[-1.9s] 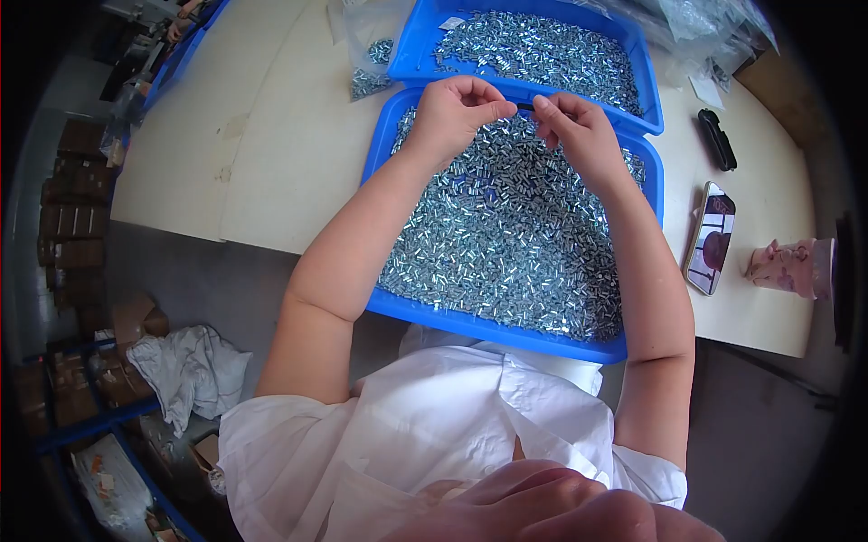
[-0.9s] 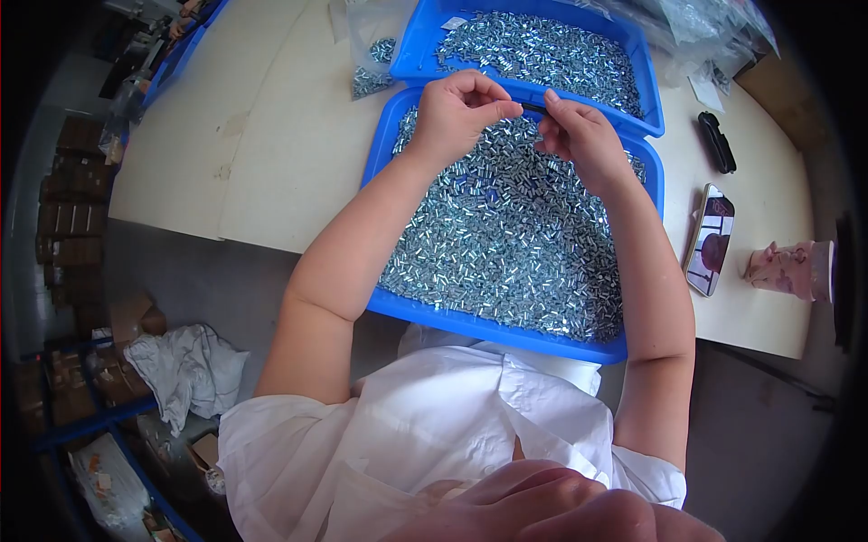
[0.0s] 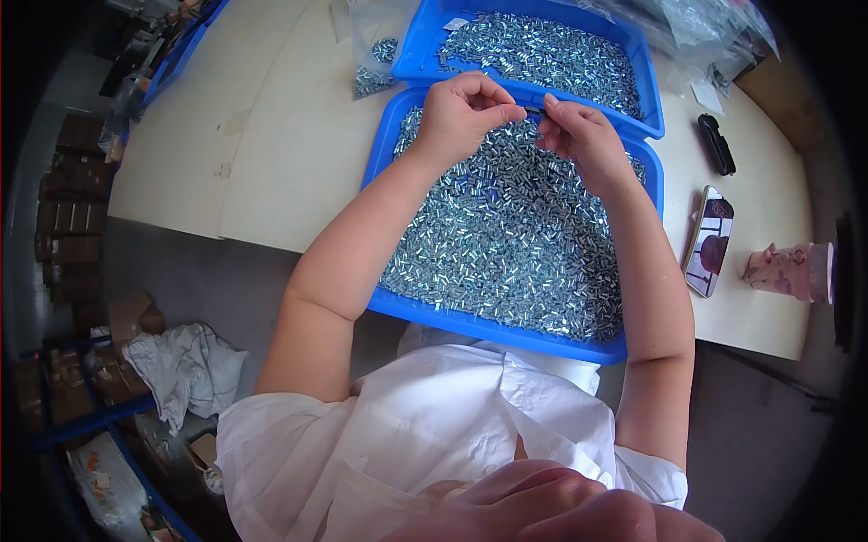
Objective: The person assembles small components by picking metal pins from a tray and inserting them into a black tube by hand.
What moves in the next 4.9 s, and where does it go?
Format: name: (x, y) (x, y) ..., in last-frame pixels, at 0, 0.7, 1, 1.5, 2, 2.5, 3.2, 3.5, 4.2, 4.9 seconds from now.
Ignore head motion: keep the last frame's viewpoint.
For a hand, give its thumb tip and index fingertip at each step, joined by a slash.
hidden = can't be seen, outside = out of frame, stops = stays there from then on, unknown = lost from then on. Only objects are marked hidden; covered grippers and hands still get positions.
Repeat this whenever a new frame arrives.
black tube: (540, 111) (540, 107) (539, 109) (548, 118) (552, 117) (552, 116) (553, 117) (557, 107) (546, 122) (552, 113)
left hand: (523, 115)/(509, 105) (515, 97)/(510, 104) (511, 102)/(509, 108) (514, 103)/(505, 107) (516, 114)/(508, 112) (517, 112)/(505, 113) (510, 95)/(501, 110) (469, 64)/(505, 89) (487, 71)/(528, 88) (513, 96)/(518, 99)
right hand: (547, 97)/(542, 126) (547, 97)/(543, 126) (545, 98)/(542, 125) (532, 123)/(534, 111) (536, 124)/(539, 111) (537, 123)/(540, 111) (539, 123)/(542, 112) (541, 110)/(545, 99) (529, 122)/(534, 113) (537, 113)/(539, 104)

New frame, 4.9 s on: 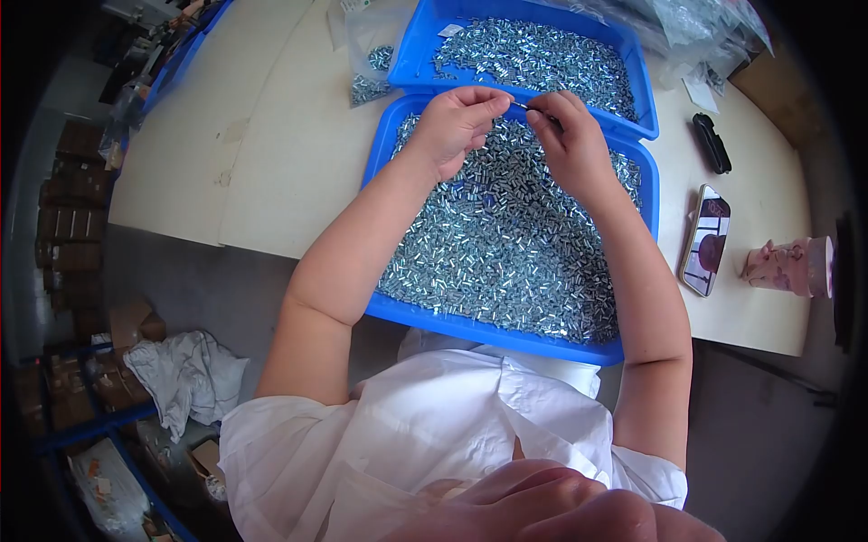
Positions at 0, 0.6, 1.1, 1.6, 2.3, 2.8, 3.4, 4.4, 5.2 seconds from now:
left hand: (506, 101)/(511, 104) (511, 102)/(510, 103) (513, 105)/(510, 106) (513, 108)/(511, 107) (512, 109)/(510, 107) (512, 108)/(510, 108) (511, 108)/(509, 107) (513, 113)/(510, 112) (517, 122)/(512, 118)

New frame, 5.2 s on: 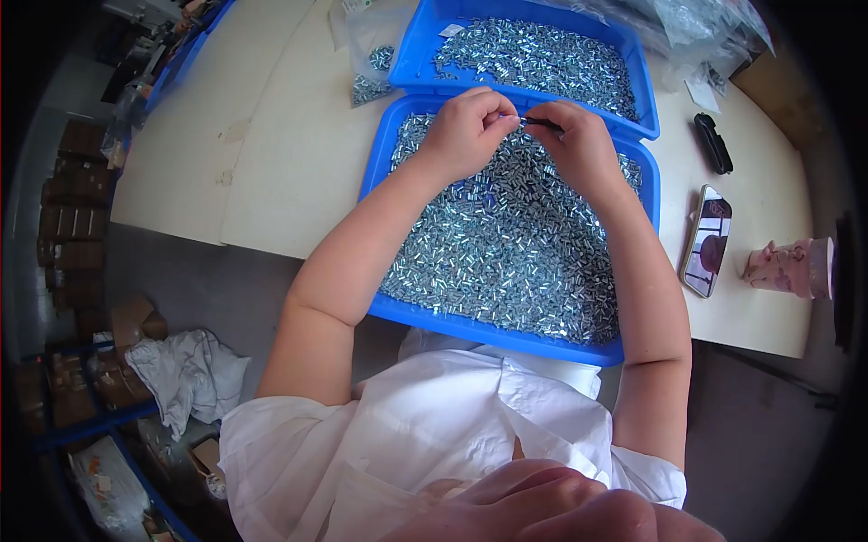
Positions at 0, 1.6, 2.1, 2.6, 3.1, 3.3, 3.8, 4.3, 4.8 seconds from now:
black tube: (544, 123) hidden (544, 126) (542, 99) stops
small metal pin: (521, 121) (521, 123) (520, 123) (516, 102) (516, 107) (517, 106) (517, 108) hidden hidden
left hand: (517, 122)/(511, 118) (517, 119)/(508, 118) (516, 119)/(505, 127) (514, 111)/(509, 105) (513, 110)/(507, 111) (512, 107)/(505, 113) (516, 112)/(506, 114) (467, 86)/(475, 79) (471, 92)/(478, 84)

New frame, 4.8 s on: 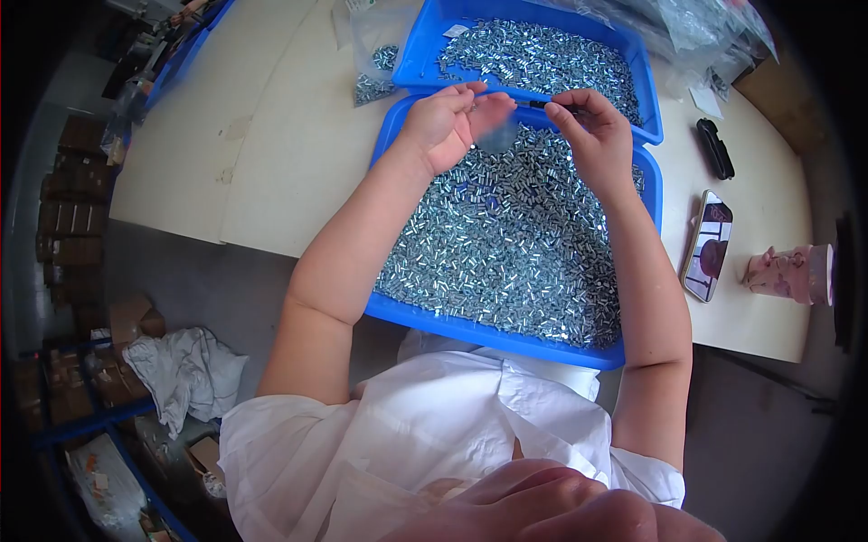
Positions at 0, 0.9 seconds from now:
left hand: (476, 94)/(483, 85) (508, 106)/(508, 89)

